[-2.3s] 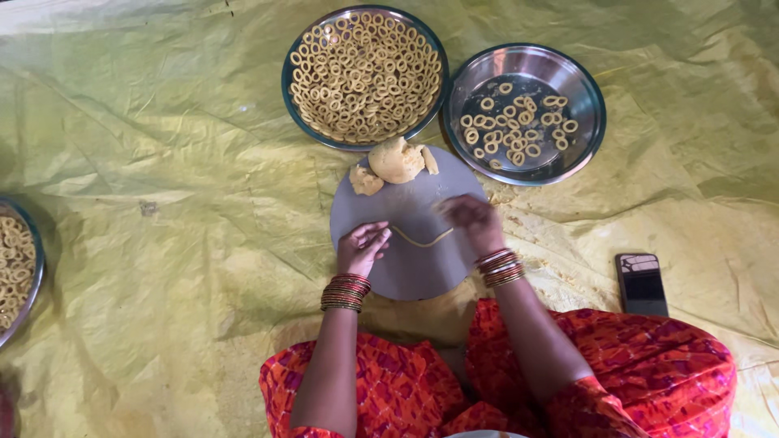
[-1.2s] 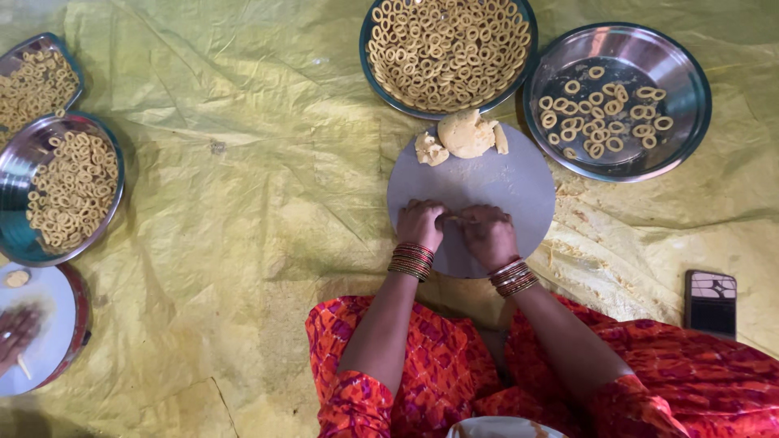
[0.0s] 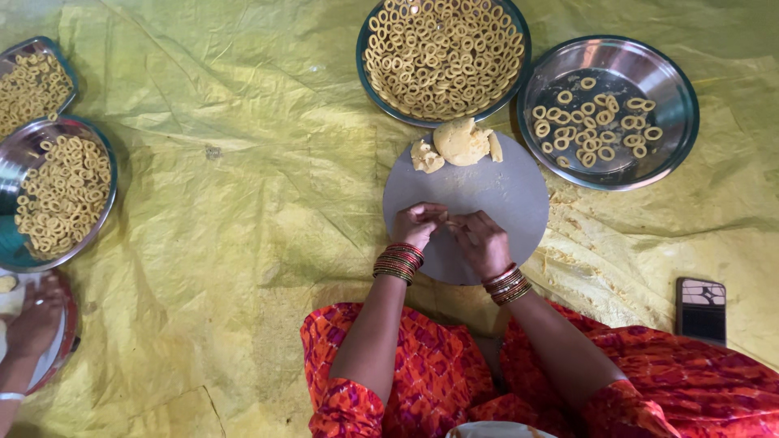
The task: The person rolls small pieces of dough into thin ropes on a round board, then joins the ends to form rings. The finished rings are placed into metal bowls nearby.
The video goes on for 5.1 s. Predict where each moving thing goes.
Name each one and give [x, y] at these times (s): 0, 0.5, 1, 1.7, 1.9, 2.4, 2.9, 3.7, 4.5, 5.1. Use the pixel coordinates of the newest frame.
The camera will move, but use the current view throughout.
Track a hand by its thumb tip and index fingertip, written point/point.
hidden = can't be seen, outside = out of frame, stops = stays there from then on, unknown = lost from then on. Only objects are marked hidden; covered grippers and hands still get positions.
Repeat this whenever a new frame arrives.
thin dough rope: [448, 221] [451, 221] [451, 220] [467, 216] [467, 216] [466, 210] [457, 217] [454, 208] [448, 218] [458, 220]
small dough ring: hidden hidden [449, 220] [528, 180] hidden hidden hidden hidden hidden hidden
right hand: [452, 228]/[454, 218] [466, 221]/[465, 212] [465, 218]/[458, 210] [542, 182]/[536, 181] [576, 180]/[597, 167] [468, 221]/[474, 214] [473, 217]/[468, 214] [465, 220]/[465, 215] [459, 226]/[458, 223] [467, 221]/[463, 212]

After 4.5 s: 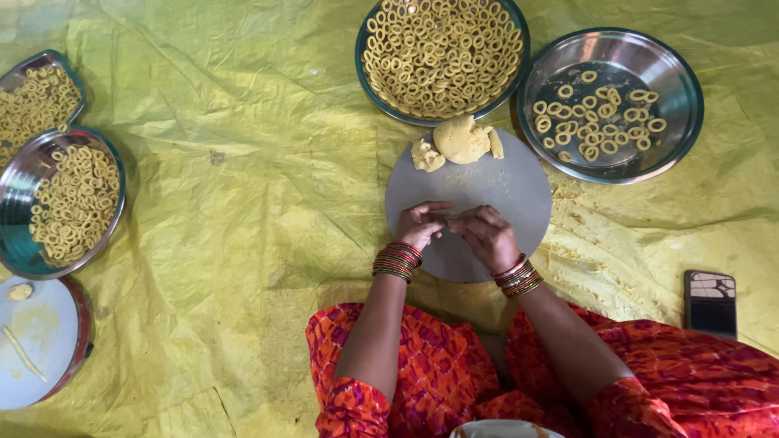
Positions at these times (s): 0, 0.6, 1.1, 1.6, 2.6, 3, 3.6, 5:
thin dough rope: [446, 220] [455, 221] [452, 217] [463, 218] hidden hidden hidden hidden
short thick dough piece: [495, 144] [495, 144] [495, 144] [495, 144] [495, 144] [499, 137] [481, 194] hidden
left hand: [444, 223]/[451, 208] [454, 222]/[457, 210] [449, 217]/[452, 204] [455, 219]/[460, 202] [434, 221]/[425, 210] [446, 228]/[434, 222] [435, 210]/[435, 193] [420, 184]/[415, 168]
right hand: [455, 228]/[454, 225] [463, 222]/[460, 214] [479, 217]/[472, 212] [474, 210]/[463, 209] [485, 210]/[495, 182] [506, 151]/[507, 129] [508, 201]/[503, 173] [486, 160]/[531, 134]

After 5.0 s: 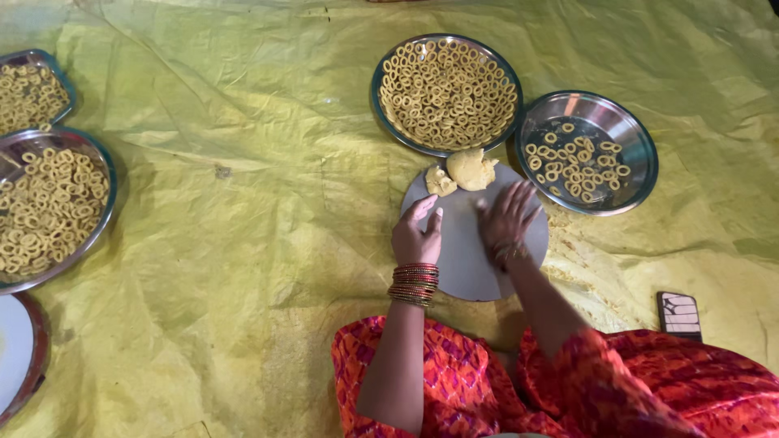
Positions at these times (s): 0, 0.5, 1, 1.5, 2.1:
short thick dough piece: hidden [468, 251] [477, 258] [487, 266] [503, 245]
right hand: [480, 198]/[518, 180] [441, 278]/[477, 240] [476, 207]/[511, 179] [448, 296]/[479, 252] [457, 218]/[491, 190]

